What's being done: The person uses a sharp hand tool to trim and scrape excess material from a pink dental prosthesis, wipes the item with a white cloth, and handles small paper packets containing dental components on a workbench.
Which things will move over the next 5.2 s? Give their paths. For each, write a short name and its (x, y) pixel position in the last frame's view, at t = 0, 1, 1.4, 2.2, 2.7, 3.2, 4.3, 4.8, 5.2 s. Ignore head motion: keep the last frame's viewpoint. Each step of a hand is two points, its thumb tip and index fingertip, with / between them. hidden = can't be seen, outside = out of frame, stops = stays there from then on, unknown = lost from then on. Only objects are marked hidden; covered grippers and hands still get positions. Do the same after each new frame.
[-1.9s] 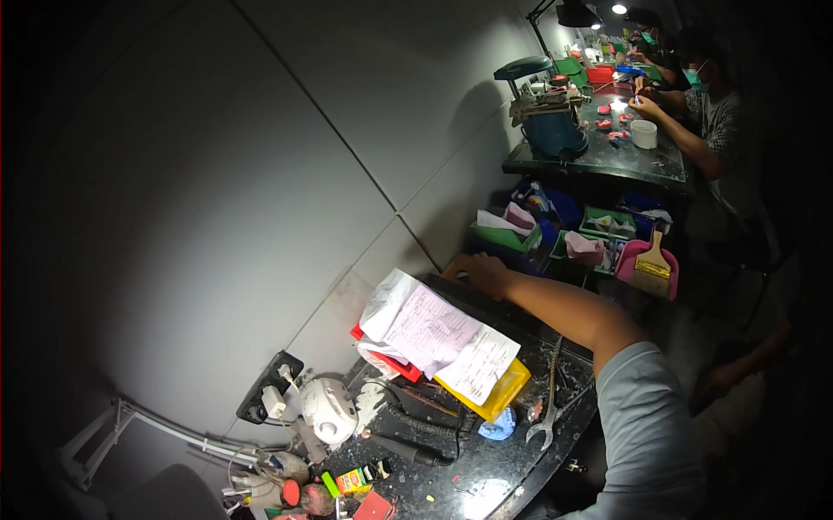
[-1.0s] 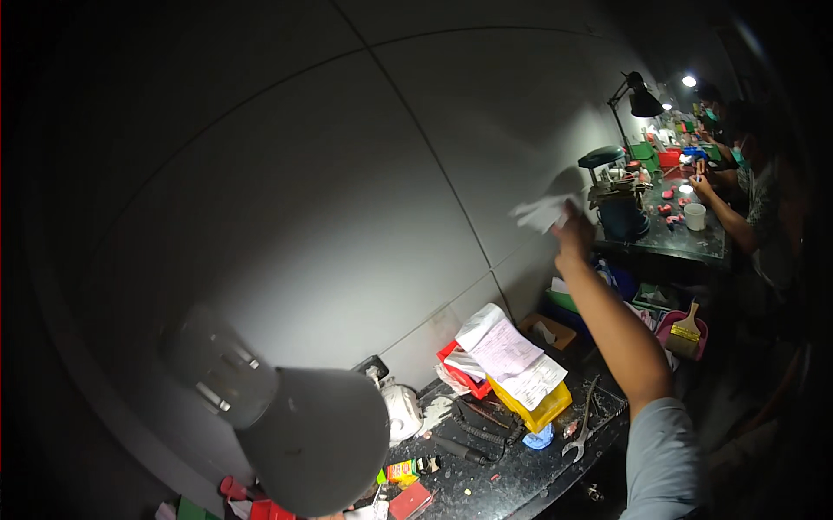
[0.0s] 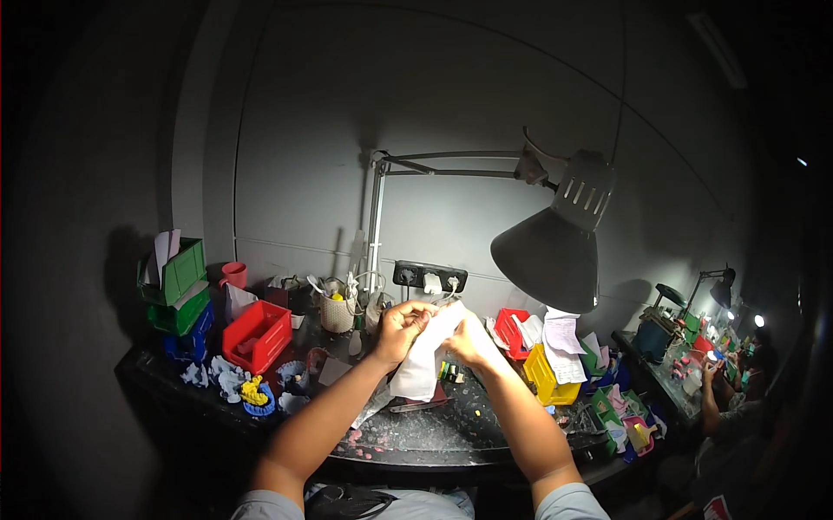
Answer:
white tissue cloth: (424, 356) (419, 382) (422, 383) (419, 361) (433, 373) (424, 377) (425, 367) (429, 377) (428, 377)
pink dental prosthesis: (428, 315) (411, 355) (417, 356) (414, 357) (411, 357) (413, 354) (409, 350) (417, 355) (417, 355)
left hand: (428, 318)/(432, 312) (413, 352)/(421, 351) (420, 358)/(427, 353) (391, 335)/(391, 328) (413, 359)/(415, 356) (417, 358)/(419, 355) (410, 352)/(412, 350) (417, 356)/(420, 356) (415, 354)/(419, 351)
right hand: (428, 329)/(434, 324) (420, 372)/(424, 370) (423, 365)/(427, 369) (413, 350)/(411, 344) (419, 369)/(418, 366) (415, 370)/(418, 367) (418, 359)/(419, 360) (419, 365)/(421, 364) (417, 367)/(419, 366)

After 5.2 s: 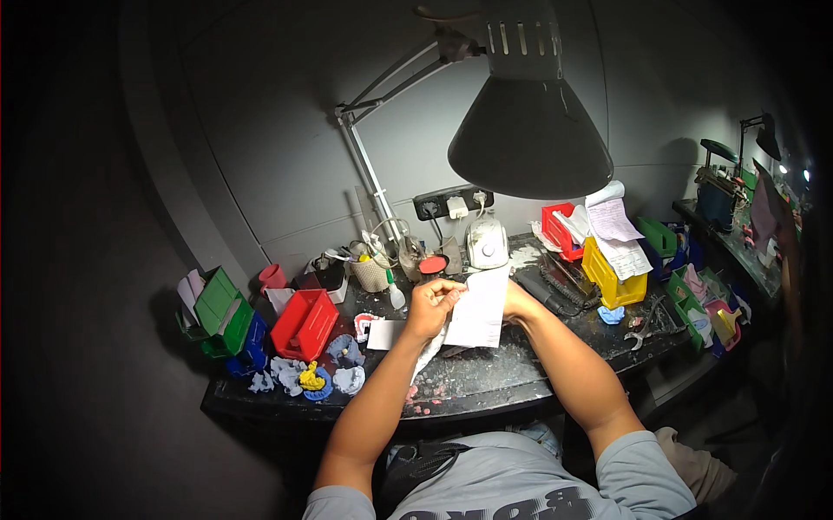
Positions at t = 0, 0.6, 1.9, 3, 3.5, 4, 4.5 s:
white tissue cloth: (479, 309) (480, 305) (478, 302) (498, 275) (495, 280) (478, 289) (483, 299)
pink dental prosthesis: (461, 290) (458, 295) (452, 295) (415, 263) (423, 269) (446, 291) (453, 297)
left hand: (458, 289)/(462, 284) (456, 291)/(461, 287) (453, 289)/(458, 283) (401, 264)/(401, 258) (408, 267)/(410, 259) (451, 287)/(455, 281) (454, 286)/(460, 283)
right hand: (463, 303)/(467, 301) (466, 295)/(467, 295) (464, 293)/(466, 293) (485, 264)/(489, 249) (482, 268)/(486, 255) (464, 284)/(465, 272) (466, 296)/(464, 289)

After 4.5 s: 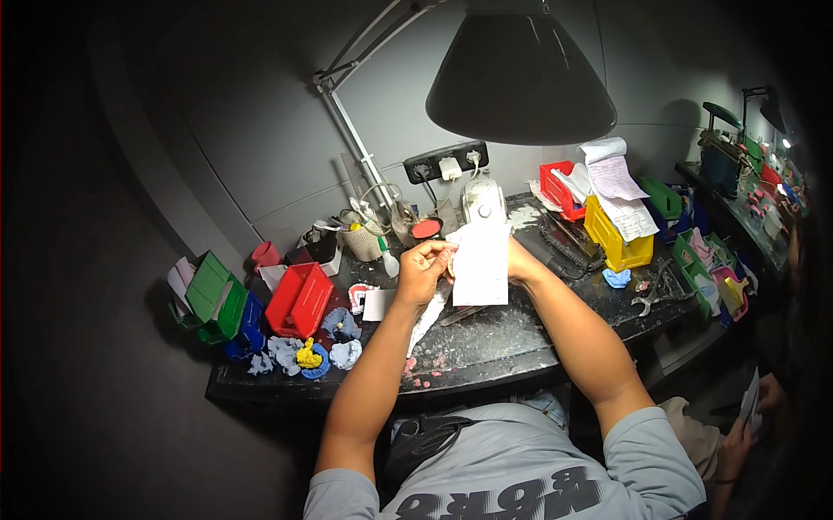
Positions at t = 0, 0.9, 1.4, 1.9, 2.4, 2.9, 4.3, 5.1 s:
white tissue cloth: (480, 263) (462, 245) (452, 261) (420, 264) (430, 237) (439, 252) (467, 251) (459, 257)
pink dental prosthesis: (449, 261) (431, 252) hidden hidden hidden hidden hidden (435, 257)
left hand: (449, 251)/(455, 247) (435, 244)/(433, 237) (444, 252)/(446, 246) (420, 252)/(416, 251) (415, 246)/(410, 243) (420, 254)/(418, 254) (451, 254)/(447, 256) (433, 244)/(432, 244)
right hand: (463, 260)/(460, 253) (455, 251)/(451, 238) (445, 256)/(448, 247) (420, 267)/(424, 250) (427, 245)/(434, 245) (438, 256)/(431, 243) (459, 246)/(459, 240) (451, 250)/(446, 241)

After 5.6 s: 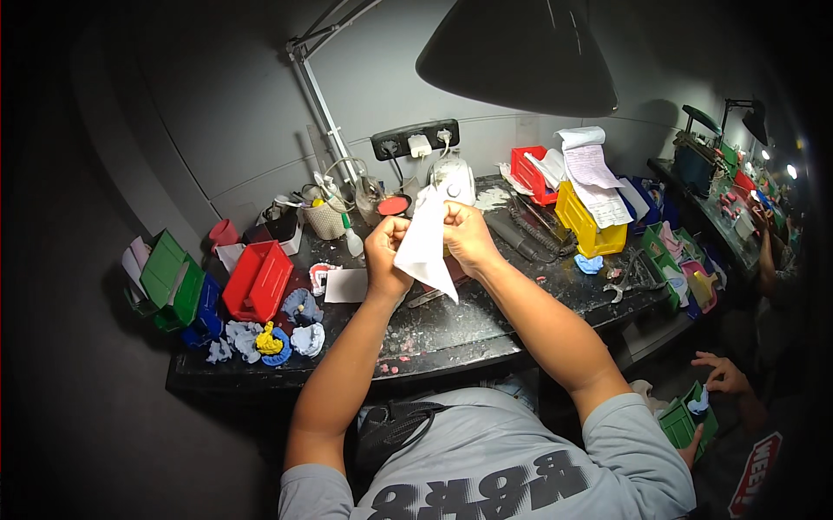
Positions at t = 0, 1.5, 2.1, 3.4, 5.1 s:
white tissue cloth: (426, 244) (473, 197) (492, 286) (514, 214) (514, 214)
pink dental prosthesis: hidden (400, 250) (438, 297) (330, 341) (340, 355)
crumpled roll of white paper: (400, 285) (400, 285) (400, 285) (382, 305) (336, 322)
left hand: (415, 229)/(413, 230) (388, 241)/(393, 240) (422, 293)/(426, 294) (303, 337)/(320, 331) (328, 349)/(330, 342)
right hand: (422, 227)/(427, 222) (481, 188)/(474, 172) (504, 291)/(496, 276) (427, 272)/(398, 261) (465, 239)/(454, 230)

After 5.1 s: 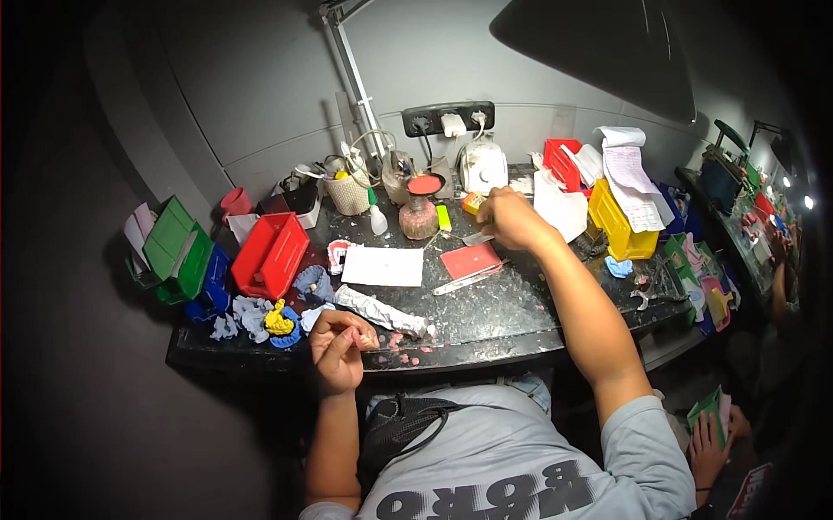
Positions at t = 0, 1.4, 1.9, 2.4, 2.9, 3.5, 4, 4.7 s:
small foil blade packet: (478, 238) (445, 331) (451, 325) (466, 326) (473, 316) (478, 311) (470, 225) (488, 318)
small scalpel blade: hidden hidden hidden hidden hidden hidden (475, 216) (501, 213)
left hand: (349, 332)/(352, 324) (438, 311)/(436, 328) (433, 302)/(433, 327) (465, 326)/(466, 342) (463, 333)/(455, 345) (469, 328)/(464, 330) (471, 220)/(457, 230) (459, 288)/(454, 281)
right hand: (498, 227)/(488, 215) (476, 361)/(470, 346) (476, 340)/(480, 332) (477, 331)/(480, 325) (495, 293)/(495, 299) (508, 274)/(515, 257) (483, 221)/(483, 215) (506, 197)/(513, 201)

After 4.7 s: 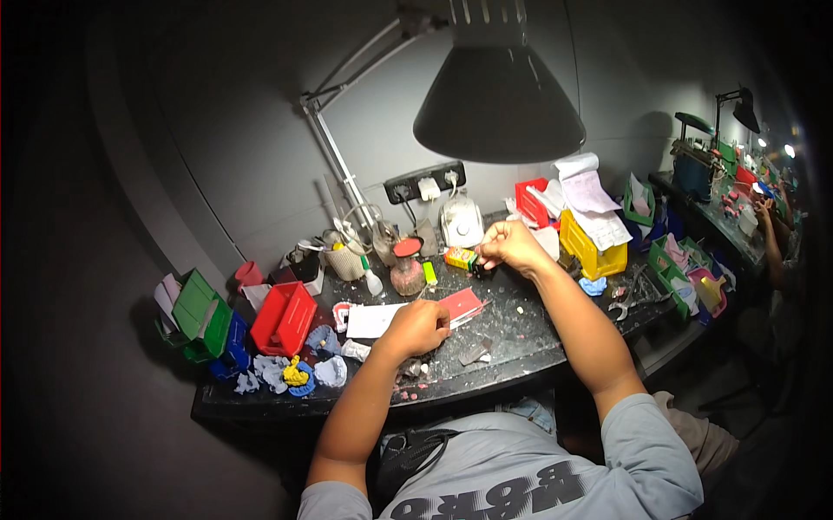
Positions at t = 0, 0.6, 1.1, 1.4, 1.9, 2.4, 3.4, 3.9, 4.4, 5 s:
metal scalpel handle: (466, 316) (465, 322) (453, 290) (459, 294) (464, 298) (455, 285) (451, 285) (449, 294) stops
small scalpel blade: (475, 261) (471, 256) (460, 260) (460, 265) (460, 264) (468, 271) (464, 276) (462, 287) stops
left hand: (447, 333)/(443, 327) (441, 328)/(445, 323) (443, 299)/(443, 296) (453, 307)/(459, 277) (456, 310)/(453, 269) (445, 300)/(446, 273) (436, 300)/(440, 289) (435, 304)/(438, 294) stops
right hand: (478, 247)/(485, 248) (473, 248)/(470, 247) (464, 259)/(460, 257) (464, 260)/(461, 259) (461, 267)/(459, 263) (471, 263)/(464, 253) (472, 275)/(467, 276) (469, 282)/(466, 283) stops

